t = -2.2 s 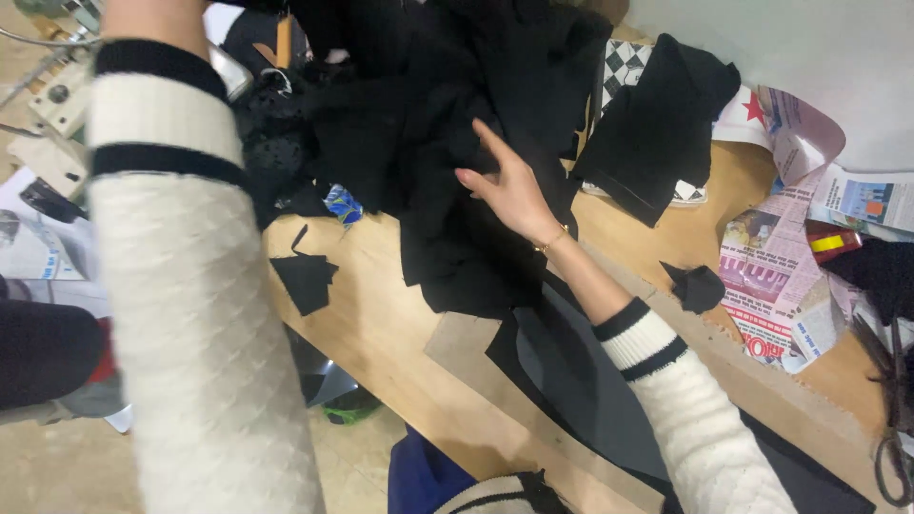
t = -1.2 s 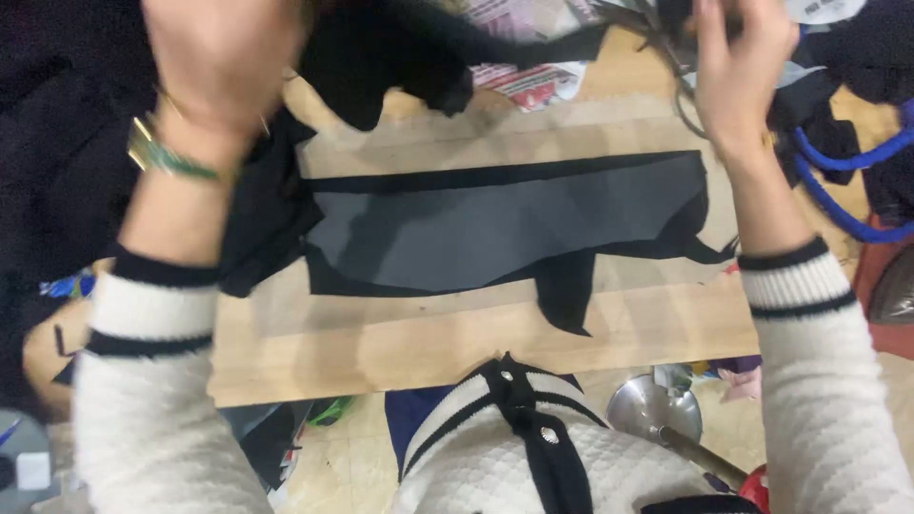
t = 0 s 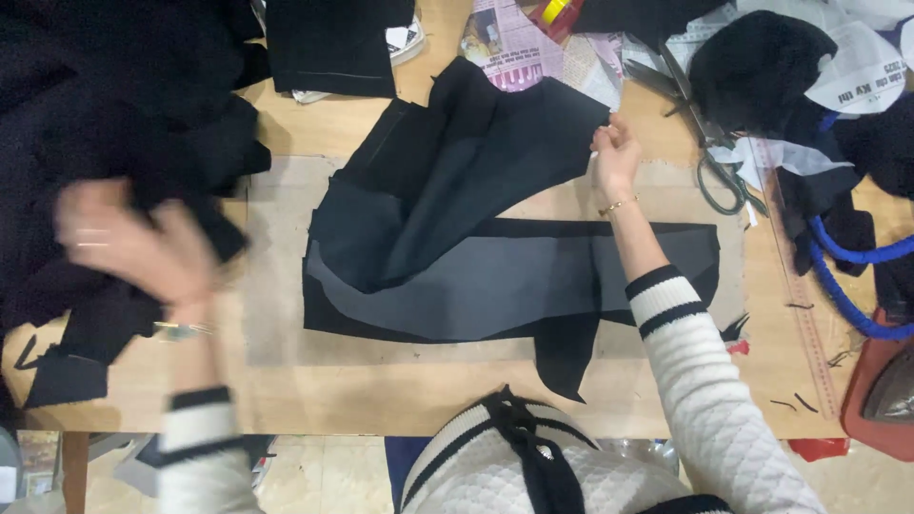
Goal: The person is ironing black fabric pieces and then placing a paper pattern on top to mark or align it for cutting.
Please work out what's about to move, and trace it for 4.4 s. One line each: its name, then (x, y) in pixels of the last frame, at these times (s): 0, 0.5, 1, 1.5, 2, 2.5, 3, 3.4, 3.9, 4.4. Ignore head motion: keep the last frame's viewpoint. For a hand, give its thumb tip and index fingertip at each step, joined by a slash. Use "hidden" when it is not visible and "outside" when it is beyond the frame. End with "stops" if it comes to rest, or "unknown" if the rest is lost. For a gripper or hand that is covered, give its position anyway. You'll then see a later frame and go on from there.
black fabric panel with grey interfacing: (464, 171) (473, 157) (515, 100) (514, 258) (527, 261) (499, 249) (499, 248) (505, 253) stops
plain black fabric panel: (393, 146) (393, 146) (393, 146) (393, 146) (490, 142) (439, 77) (454, 111) stops
left hand: (166, 230)/(117, 190) (395, 255)/(404, 229) (310, 160)/(342, 147) (331, 218)/(315, 209) (392, 124)/(369, 125) outside (433, 283)/(431, 260) (433, 301)/(425, 295) (463, 329)/(462, 325) (470, 336)/(465, 333)
right hand: (601, 132)/(607, 115) (590, 62)/(594, 65) unknown

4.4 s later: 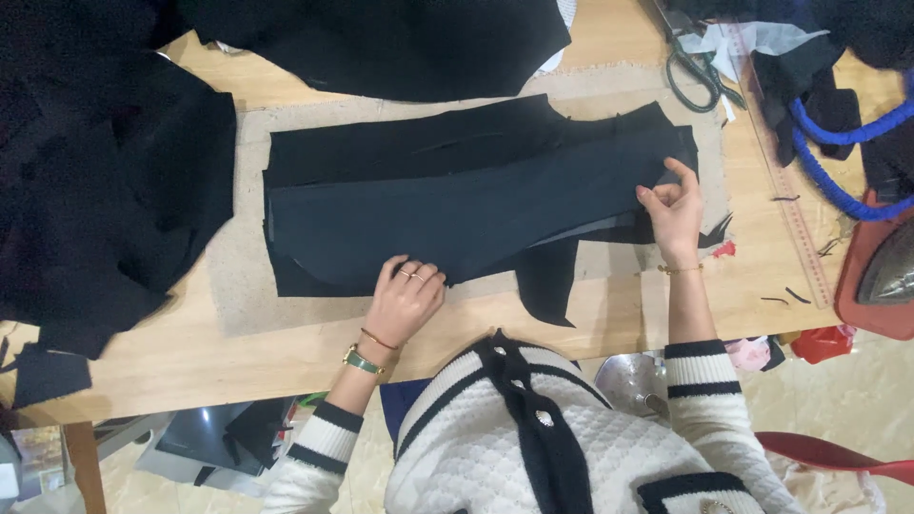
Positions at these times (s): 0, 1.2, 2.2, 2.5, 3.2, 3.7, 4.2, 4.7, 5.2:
black fabric panel with grey interfacing: (471, 197) (523, 187) (493, 195) (454, 206) (398, 225) (388, 221) (403, 214) (425, 205) (501, 189)
left hand: (444, 284)/(439, 282) (490, 251)/(491, 247) (429, 258)/(418, 228) (287, 290)/(268, 268) (303, 214)/(282, 213) (296, 190)/(283, 192) (297, 202)/(284, 203) (406, 220)/(388, 178) (455, 236)/(450, 195)
right hand: (642, 189)/(667, 161) (683, 164)/(707, 142) (595, 186)/(619, 158) (628, 192)/(653, 167) (466, 209)/(464, 186) (465, 208)/(465, 185) (467, 209)/(465, 187) (471, 219)/(479, 188) (641, 200)/(677, 175)

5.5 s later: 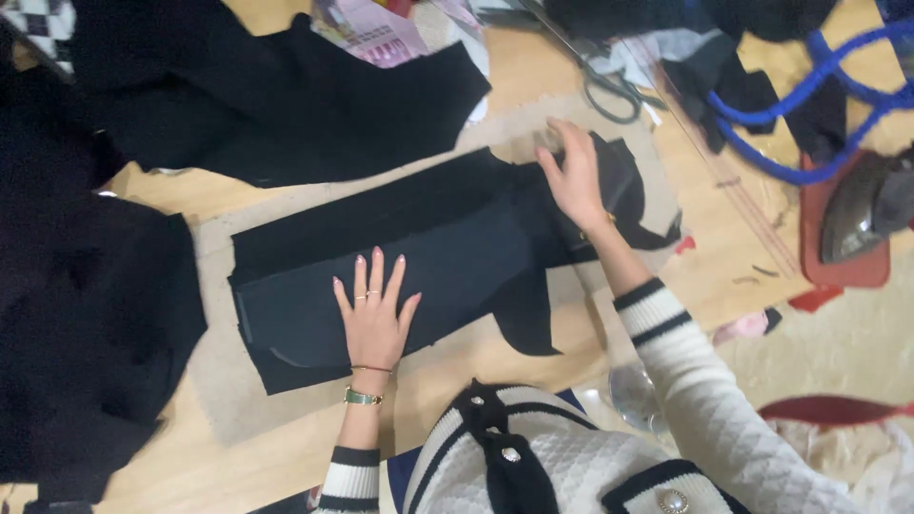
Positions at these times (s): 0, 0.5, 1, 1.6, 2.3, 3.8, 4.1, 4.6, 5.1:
newspaper pattern piece: (374, 29) outside outside (486, 283) (464, 267) (458, 268) (455, 265) stops
left hand: (419, 296)/(404, 258) (389, 240)/(378, 214) (414, 223)/(411, 204) (345, 253)/(388, 202) (311, 324)/(305, 316) (287, 317)/(277, 319) (286, 310)/(277, 314) (314, 313)/(288, 308) (427, 332)/(426, 321)
right hand: (537, 148)/(550, 120) (399, 40)/(403, 28) outside (617, 246)/(607, 248) (579, 139)/(576, 127) (555, 238)/(551, 230) (553, 238)/(550, 232) (552, 239)/(547, 235) (546, 241)/(546, 232)

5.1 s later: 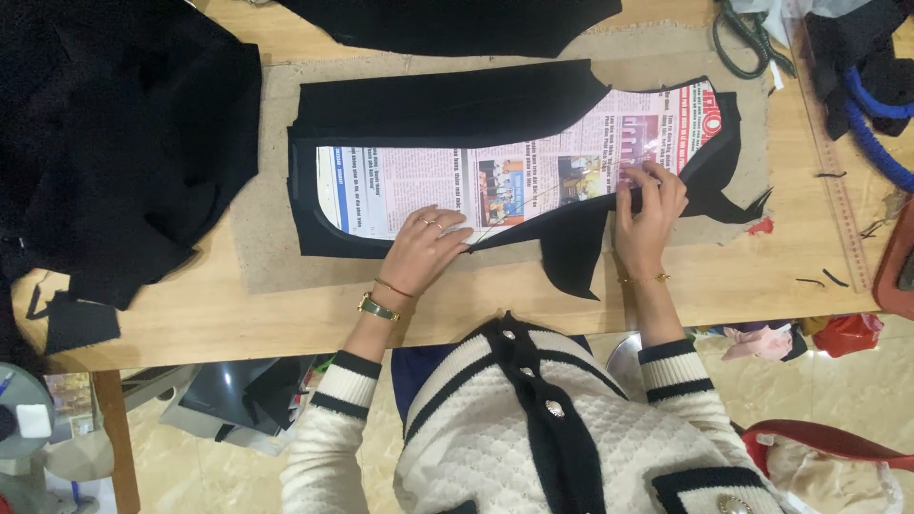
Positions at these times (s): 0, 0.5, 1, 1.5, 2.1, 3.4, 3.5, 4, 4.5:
left hand: (467, 246)/(469, 235) (464, 233)/(465, 232) (465, 238)/(465, 240) (459, 242)/(468, 243) (450, 255)/(468, 246) (445, 260)/(461, 241) (441, 258)/(458, 241) (447, 259)/(467, 242) (450, 261)/(472, 244)
right hand: (620, 182)/(624, 172) (619, 181)/(623, 171) (617, 183)/(621, 173) (614, 185)/(620, 174) (615, 186)/(620, 174) (615, 185)/(621, 174) (616, 185)/(622, 174) (617, 185)/(623, 173) (582, 211)/(589, 194)

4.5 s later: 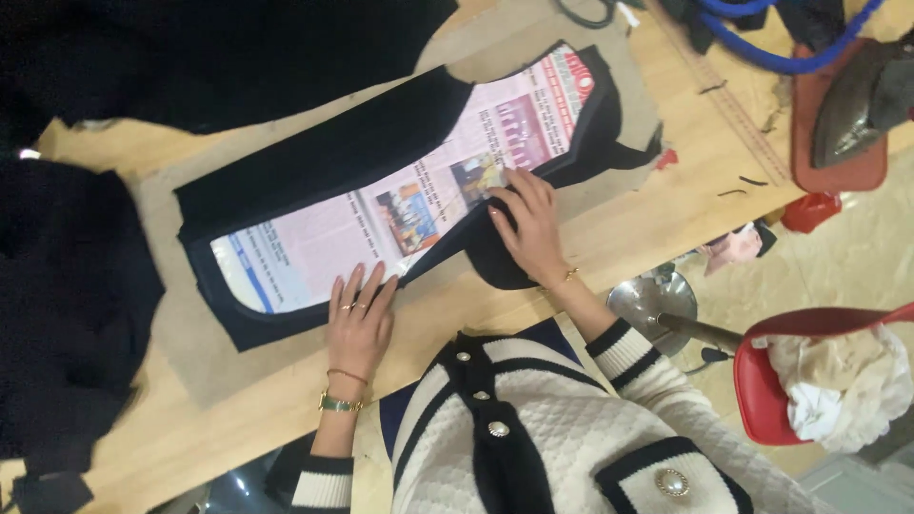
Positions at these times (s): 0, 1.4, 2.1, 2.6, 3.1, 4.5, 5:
left hand: (385, 302)/(398, 278) (385, 305)/(395, 280) (357, 300)/(333, 278) (296, 291)/(258, 278) (266, 283)/(219, 282) (387, 295)/(396, 285) (391, 286)/(394, 280)
right hand: (492, 208)/(490, 191) (521, 138)/(535, 110) (513, 140)/(527, 115) (515, 140)/(528, 115) (511, 138)/(526, 113) (521, 138)/(531, 113) (520, 137)/(532, 112)

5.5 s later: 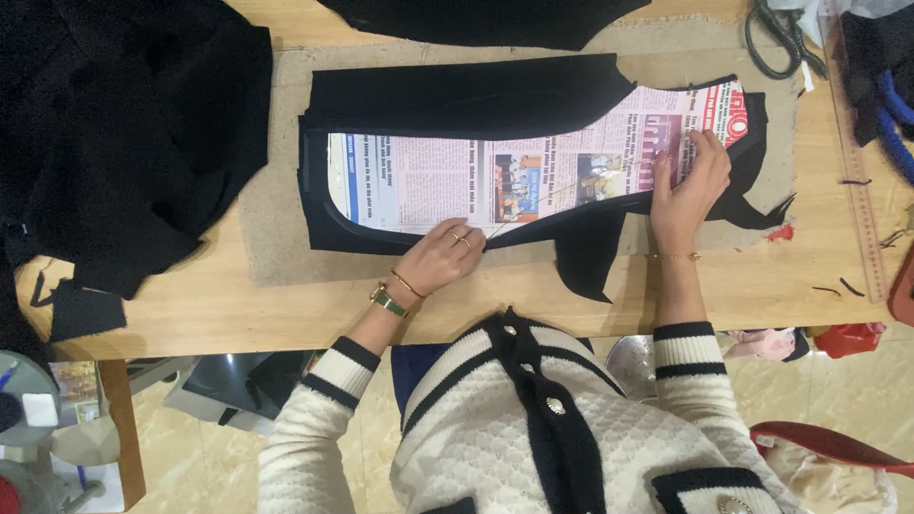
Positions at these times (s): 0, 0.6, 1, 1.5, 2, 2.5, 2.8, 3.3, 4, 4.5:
newspaper pattern piece: (528, 176) (532, 177) (533, 179) (534, 180) (533, 178) (531, 174) (531, 173) (537, 172) (527, 176) (505, 207)
left hand: (480, 244)/(482, 242) (481, 251)/(483, 244) (479, 257)/(486, 246) (478, 259)/(486, 246) (479, 260)/(485, 243) (465, 270)/(465, 237) (442, 261)/(437, 228) (474, 212)/(469, 183) (521, 239)/(520, 227) (82, 421)/(59, 434)
right hand: (661, 154)/(689, 134) (651, 164)/(672, 145) (612, 192)/(635, 168) (663, 165)/(688, 140) (681, 154)/(705, 132) (687, 157)/(706, 137) (689, 157)/(708, 136) (791, 138)/(806, 124) (715, 102)/(717, 87) (475, 165)/(469, 149)

